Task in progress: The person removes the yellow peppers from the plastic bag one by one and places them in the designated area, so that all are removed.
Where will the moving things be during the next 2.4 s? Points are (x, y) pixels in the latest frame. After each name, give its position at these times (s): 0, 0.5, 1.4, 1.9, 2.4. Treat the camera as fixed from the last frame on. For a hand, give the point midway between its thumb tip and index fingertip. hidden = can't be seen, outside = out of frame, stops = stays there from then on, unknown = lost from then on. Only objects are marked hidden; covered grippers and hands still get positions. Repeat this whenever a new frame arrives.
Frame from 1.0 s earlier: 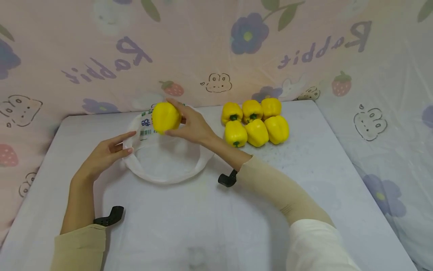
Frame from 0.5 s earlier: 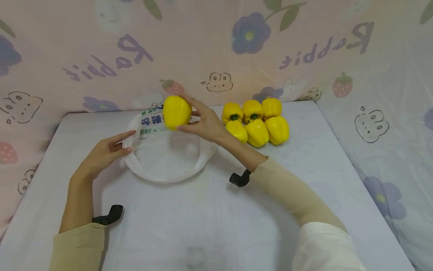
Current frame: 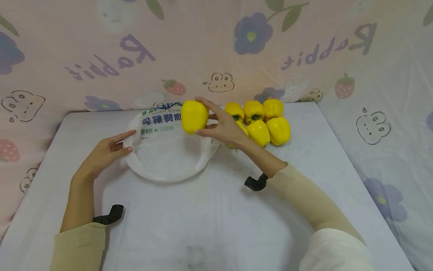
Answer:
yellow bell pepper: (194, 117) (214, 123) (238, 148) (247, 156) (248, 160)
right hand: (197, 114) (219, 121) (244, 146) (252, 154) (253, 160)

